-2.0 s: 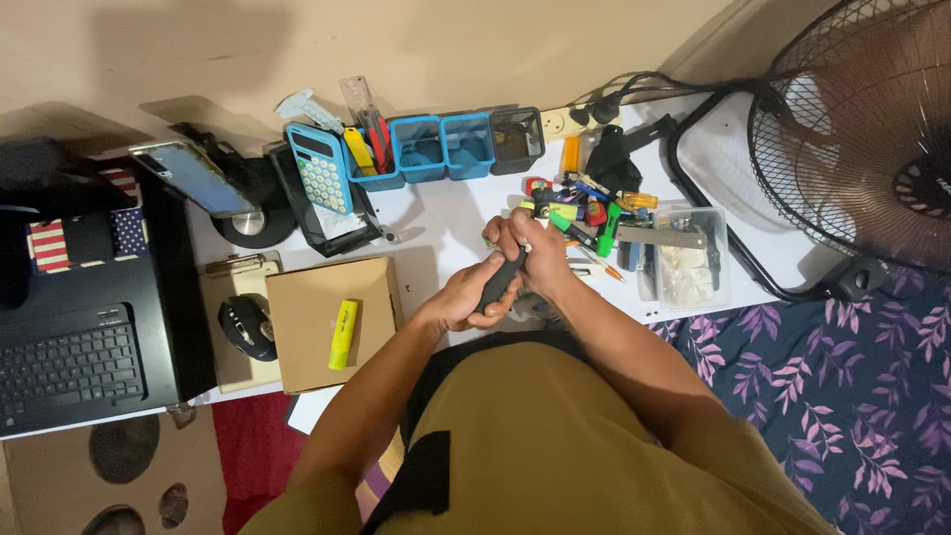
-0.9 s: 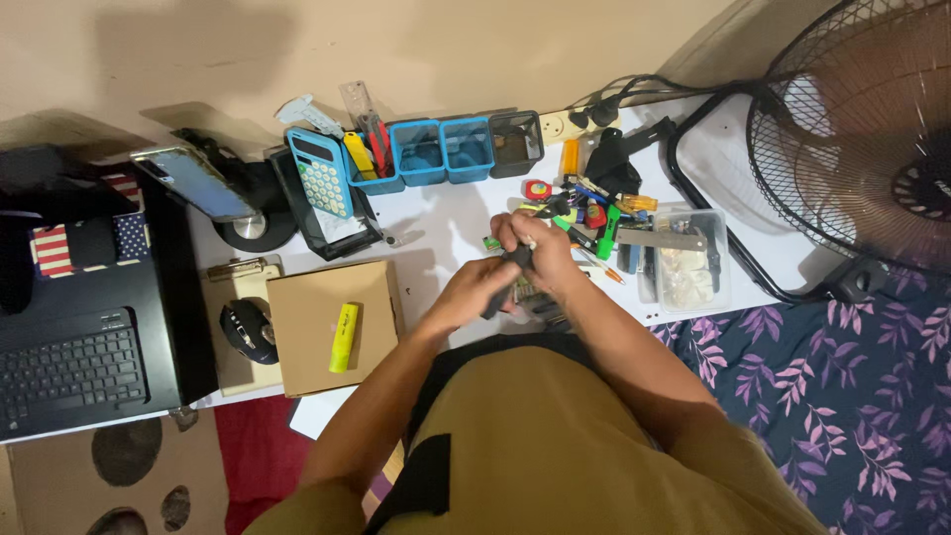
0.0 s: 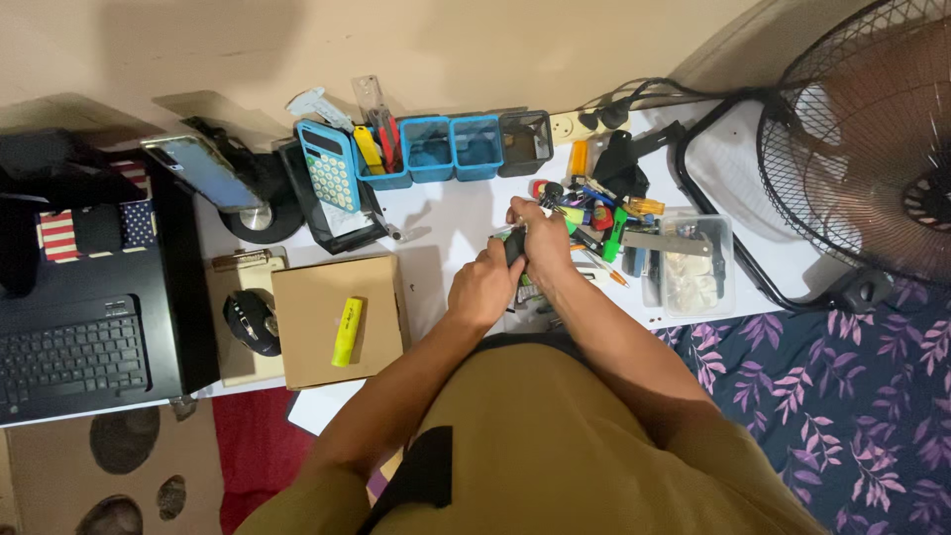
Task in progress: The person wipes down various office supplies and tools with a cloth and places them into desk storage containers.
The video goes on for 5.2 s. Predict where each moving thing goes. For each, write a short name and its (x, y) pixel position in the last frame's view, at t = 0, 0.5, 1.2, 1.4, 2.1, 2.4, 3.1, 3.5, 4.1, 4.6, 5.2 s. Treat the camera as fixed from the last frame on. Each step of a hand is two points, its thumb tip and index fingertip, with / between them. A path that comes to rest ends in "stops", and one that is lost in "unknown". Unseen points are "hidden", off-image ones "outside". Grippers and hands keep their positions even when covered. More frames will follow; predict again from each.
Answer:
black mini tripod grip: (514, 247) (513, 265) (512, 248) (510, 251) (506, 275) (493, 248) (486, 237) (491, 237) (467, 231) (459, 218) (442, 216)
small white cloth: (544, 213) (527, 241) (545, 213) (539, 215) (525, 250) (519, 215) (504, 226) (517, 229) (517, 235) (495, 259) (539, 214)
left hand: (523, 262)/(496, 256) (514, 263)/(513, 289) (517, 263)/(493, 256) (520, 259)/(499, 257) (494, 262)/(507, 297) (504, 257)/(485, 253) (496, 256)/(495, 267) (494, 257)/(496, 260) (473, 248)/(463, 227) (469, 224)/(463, 217) (432, 208)/(426, 198)
right hand: (519, 202)/(513, 213) (515, 217)/(528, 238) (525, 197)/(521, 209) (518, 200)/(515, 214) (513, 227)/(524, 249) (496, 204)/(499, 228) (487, 225)/(479, 239) (498, 226)/(486, 233) (494, 233)/(486, 234) (472, 262)/(477, 248) (552, 201)/(520, 220)

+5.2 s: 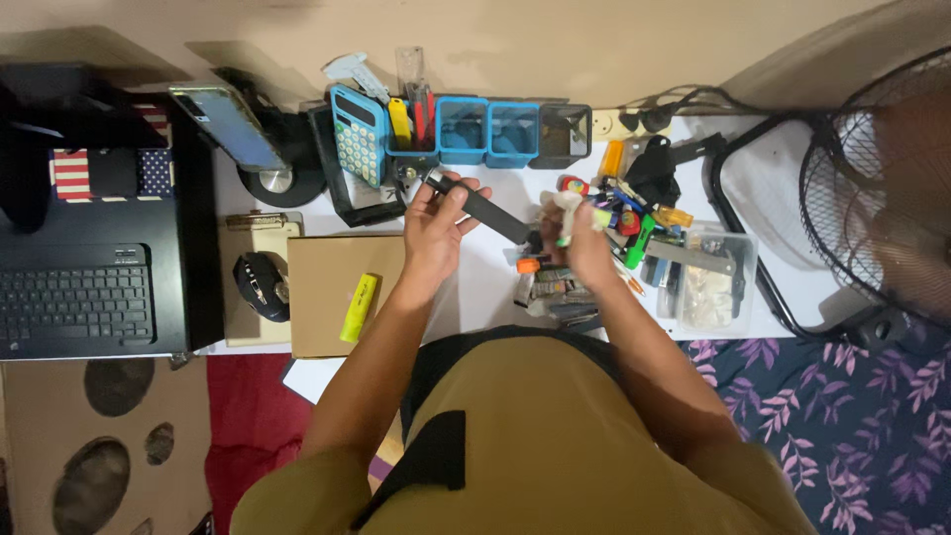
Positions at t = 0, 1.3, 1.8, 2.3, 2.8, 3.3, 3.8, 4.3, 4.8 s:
black mini tripod grip: (470, 202) (451, 203) (405, 103) (402, 93) (398, 103) (401, 110) (402, 113) (418, 116) (436, 121)
small white cloth: (566, 213) (551, 234) (555, 236) (546, 241) (540, 247) (537, 254) (536, 253) (528, 237) (639, 268)
left hand: (460, 193)/(455, 182) (463, 201)/(456, 182) (429, 117)/(405, 86) (423, 115)/(402, 81) (414, 128)/(400, 110) (415, 131)/(393, 110) (408, 130)/(386, 117) (438, 179)/(422, 170) (560, 246)/(565, 225)
right hand: (582, 202)/(546, 216) (533, 236)/(535, 239) (538, 233)/(537, 248) (527, 240)/(526, 246) (520, 249)/(535, 242) (516, 253)/(529, 244) (515, 253)/(530, 245) (505, 243)/(519, 235) (624, 277)/(633, 263)

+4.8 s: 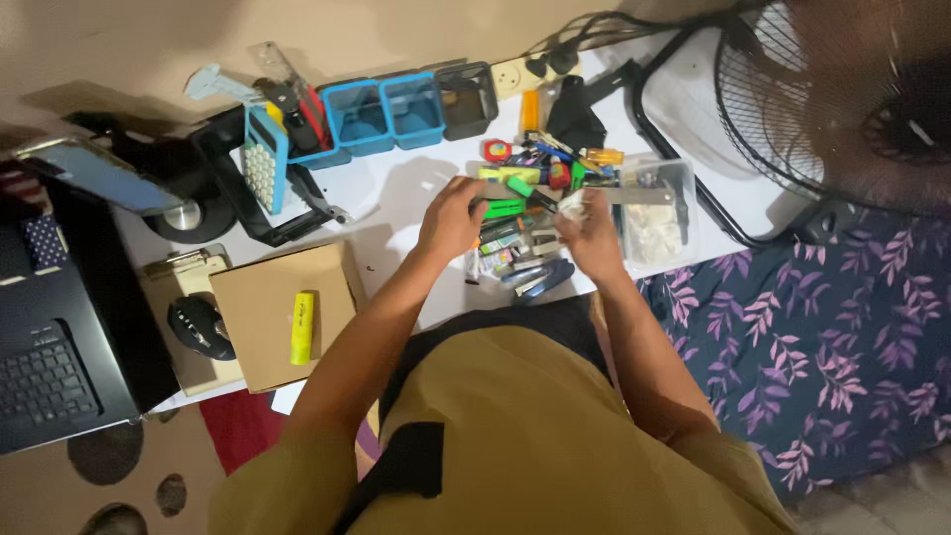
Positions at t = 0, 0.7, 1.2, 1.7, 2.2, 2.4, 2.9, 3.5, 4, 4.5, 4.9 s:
small white cloth: (574, 207) (614, 229) (612, 189) (653, 165) (532, 176) (469, 222) (466, 217) (502, 159) (569, 126) (555, 130) (494, 186)
long steel ruler: (580, 193) (580, 193) (597, 172) (645, 142) (510, 165) (498, 164) (493, 161) (487, 184) (488, 191) (501, 204) (511, 173)
left hand: (484, 206)/(484, 184) (475, 195)/(474, 185) (477, 195)/(476, 179) (546, 186)/(550, 163) (466, 230)/(478, 236) (451, 237)/(467, 240) (442, 243)/(458, 241) (433, 255)/(447, 261) (428, 262)/(432, 283) (449, 267)/(462, 269) (461, 245)/(476, 239)
right hand: (560, 219)/(567, 203) (617, 215)/(611, 216) (624, 174)/(617, 178) (672, 134)/(662, 151) (536, 191)/(538, 172) (499, 244)/(471, 221) (489, 235)/(461, 214) (520, 194)/(492, 173) (579, 139)/(567, 122) (560, 122)/(543, 129) (497, 173)/(499, 182)

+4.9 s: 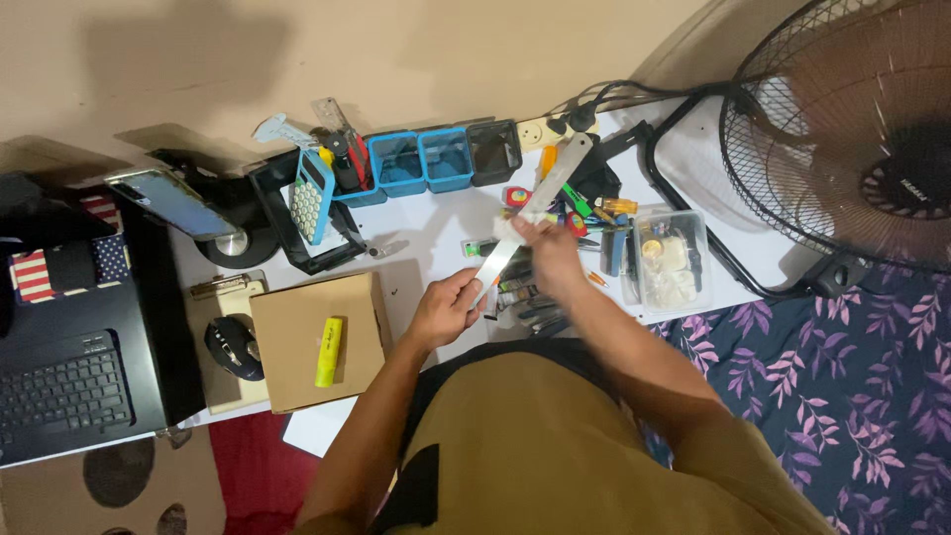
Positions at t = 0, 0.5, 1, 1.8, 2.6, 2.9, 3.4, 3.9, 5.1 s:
small white cloth: (513, 229) (558, 177) (556, 201) (564, 192) (559, 185) (566, 202) (505, 258) (558, 197) (507, 254)
long steel ruler: (529, 218) (515, 237) (518, 224) (510, 225) (524, 230) (534, 243) (542, 207) (537, 231) (548, 188)
left hand: (478, 281)/(492, 277) (454, 311)/(464, 320) (456, 296)/(466, 302) (451, 302)/(463, 309) (463, 297)/(464, 317) (473, 307)/(487, 303) (490, 279)/(505, 276) (486, 293)/(500, 278) (489, 276)/(493, 273)
right hand: (516, 217)/(517, 226) (571, 167)/(559, 170) (571, 191)/(548, 186) (570, 196)/(561, 175) (568, 194)/(562, 189) (573, 180)/(563, 180) (510, 230)/(491, 226) (577, 166)/(552, 165) (503, 267)/(491, 263)

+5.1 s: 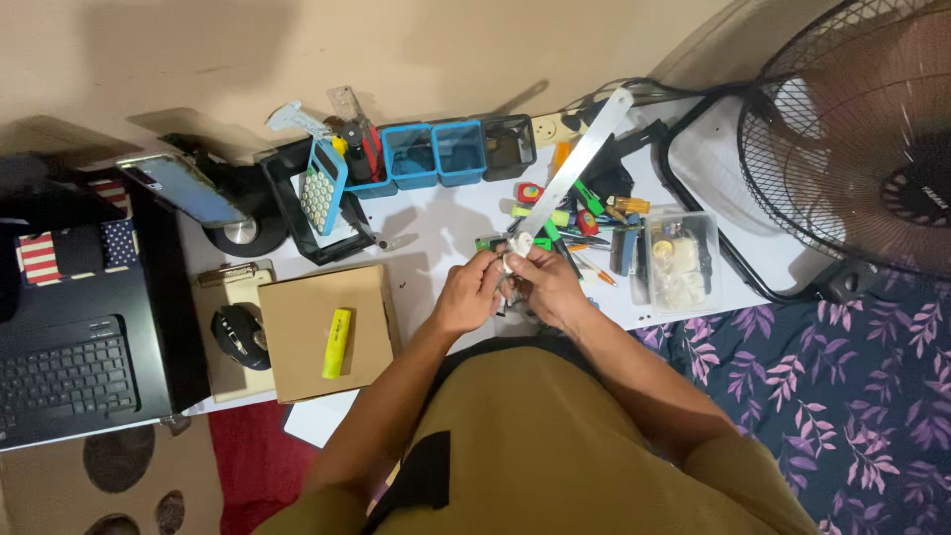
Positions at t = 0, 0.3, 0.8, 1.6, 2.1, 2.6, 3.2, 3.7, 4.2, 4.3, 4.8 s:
small white cloth: (519, 245) (526, 235) (608, 164) (604, 175) (652, 155) (573, 192) (566, 191) (539, 233) (512, 234) (513, 232) (555, 214)
long steel ruler: (563, 180) (558, 194) (547, 229) (553, 227) (543, 234) (553, 201) (547, 211) (539, 186) (452, 170) (429, 150) (371, 182)
left hand: (500, 267)/(504, 264) (503, 264)/(504, 269) (485, 290)/(485, 303) (493, 287)/(498, 295) (468, 295)/(467, 315) (485, 272)/(490, 282) (493, 275)/(494, 283) (493, 233)/(499, 225) (485, 200)/(484, 193) (464, 178)/(465, 169) (393, 184)/(394, 180)
right hand: (514, 258)/(503, 254) (528, 228)/(524, 230) (608, 162)/(604, 167) (594, 180)/(589, 184) (662, 144)/(647, 142) (586, 196)/(571, 204) (558, 195)/(545, 196) (529, 243)/(531, 246) (501, 256)/(524, 256) (500, 258)/(514, 255) (551, 224)/(543, 223)

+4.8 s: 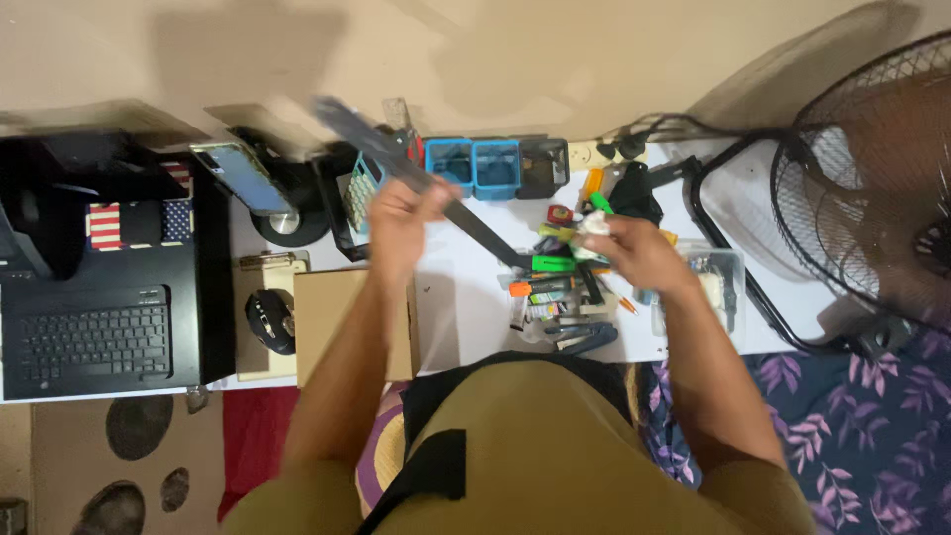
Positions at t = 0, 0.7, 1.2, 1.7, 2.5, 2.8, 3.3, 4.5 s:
small white cloth: (591, 232) (569, 274) (537, 207) (433, 134) (445, 149) (446, 149) (436, 165) (466, 174)
long steel ruler: (421, 183) (326, 128) (329, 35) (240, 14) (368, 57) (393, 74) (395, 101) (385, 95)
blue calculator: (363, 190) (363, 190) (363, 190) (363, 190) (363, 190) (363, 190) (363, 190) (366, 156)
left hand: (441, 186)/(442, 183) (361, 132)/(363, 125) (371, 75)/(369, 64) (298, 48)/(281, 33) (390, 76)/(378, 73) (406, 95)/(393, 95) (405, 111)/(390, 112) (382, 181)/(345, 135)
right hand: (587, 242)/(579, 240) (563, 288)/(576, 279) (524, 218)/(515, 209) (413, 156)/(419, 118) (433, 161)/(428, 140) (431, 159)/(429, 140) (418, 175)/(422, 144) (446, 184)/(445, 161)

